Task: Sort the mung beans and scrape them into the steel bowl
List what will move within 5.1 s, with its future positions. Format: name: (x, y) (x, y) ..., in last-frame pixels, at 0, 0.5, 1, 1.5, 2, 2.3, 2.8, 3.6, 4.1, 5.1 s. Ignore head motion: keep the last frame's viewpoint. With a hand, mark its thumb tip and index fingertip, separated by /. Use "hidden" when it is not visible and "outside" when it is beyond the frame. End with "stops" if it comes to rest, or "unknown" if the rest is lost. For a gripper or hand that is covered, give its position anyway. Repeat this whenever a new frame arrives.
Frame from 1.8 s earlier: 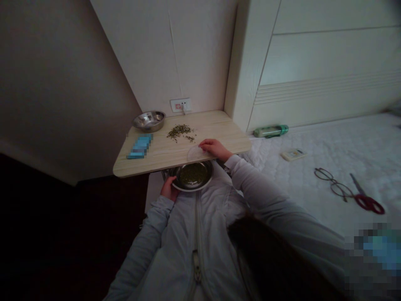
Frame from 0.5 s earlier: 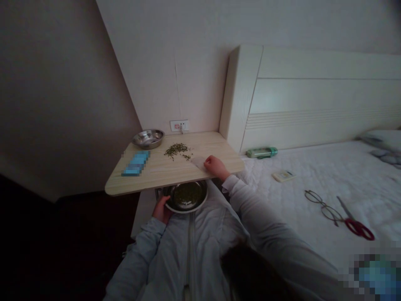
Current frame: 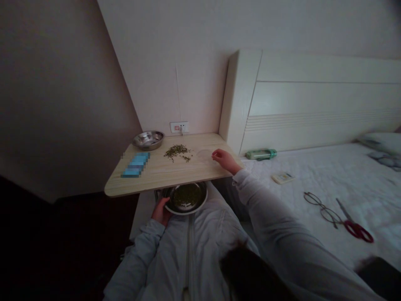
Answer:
clear plastic scraper: (205, 156) (205, 168) (207, 161) (201, 160) (207, 164) (207, 162) (202, 148) (196, 166) (189, 170) (189, 153)
right hand: (213, 158)/(212, 157) (214, 169)/(212, 170) (215, 159)/(214, 160) (209, 158)/(208, 158) (216, 163)/(215, 162) (216, 159)/(214, 160) (210, 148)/(209, 148) (205, 167)/(203, 167) (196, 168)/(195, 169) (195, 155)/(193, 155)

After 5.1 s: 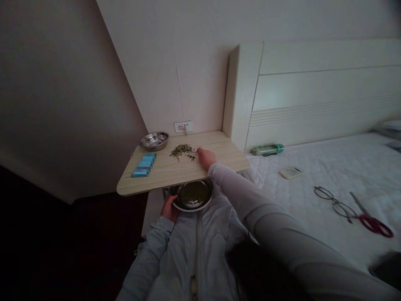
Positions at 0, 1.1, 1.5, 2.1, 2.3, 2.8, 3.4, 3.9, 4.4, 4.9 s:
clear plastic scraper: (194, 151) (190, 161) (189, 164) (189, 170) (191, 164) (204, 160) (207, 171) (193, 164) (193, 165) (192, 167)
small batch of mung beans: (191, 156) (191, 161) (191, 165) (192, 171) stops
left hand: (178, 197)/(181, 194) (178, 197)/(180, 194) (178, 196)/(180, 194) (178, 196)/(180, 194) (179, 196)/(180, 194) (181, 207)/(181, 191) stops
right hand: (200, 153)/(197, 153) (201, 163)/(195, 162) (202, 168)/(196, 166) (202, 174)/(197, 172) (201, 162)/(197, 159) (214, 160)/(210, 159) (216, 171)/(212, 170) (202, 163)/(199, 161) (202, 164)/(198, 163) (201, 166)/(197, 165)

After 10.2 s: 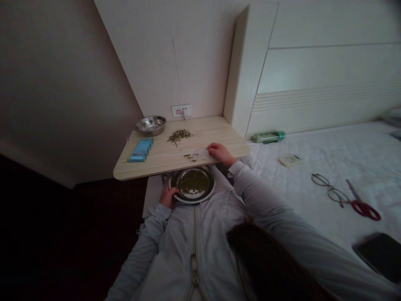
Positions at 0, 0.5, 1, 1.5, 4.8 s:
steel bowl with mung beans: (192, 183) (192, 183) (192, 183) (192, 183) (215, 242)
clear plastic scraper: (200, 154) (200, 155) (199, 156) (189, 153) (204, 145)
left hand: (179, 190)/(179, 178) (179, 190)/(179, 177) (180, 190)/(179, 177) (180, 190)/(179, 177) (148, 222)/(152, 222)
right hand: (210, 151)/(206, 152) (209, 152)/(206, 153) (208, 154)/(204, 154) (198, 151)/(195, 151) (213, 144)/(212, 144)

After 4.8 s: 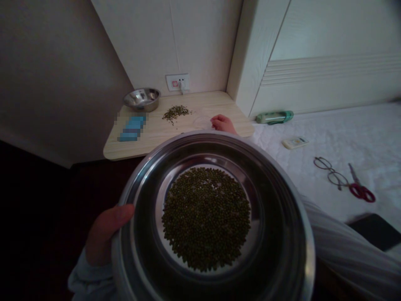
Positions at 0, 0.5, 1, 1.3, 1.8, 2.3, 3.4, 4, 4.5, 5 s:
steel bowl with mung beans: (212, 224) (163, 192) (166, 180) (185, 167) (191, 165) stops
clear plastic scraper: (202, 123) (203, 125) (204, 123) (202, 125) (202, 127) (201, 131) stops
left hand: (137, 205)/(141, 204) (141, 184)/(136, 185) (152, 180)/(156, 173) (173, 178)/(175, 165) (179, 174)/(178, 160) stops
right hand: (213, 122)/(212, 123) (213, 122)/(211, 122) (212, 122)/(211, 122) (212, 123)/(209, 124) (211, 124)/(209, 126) stops

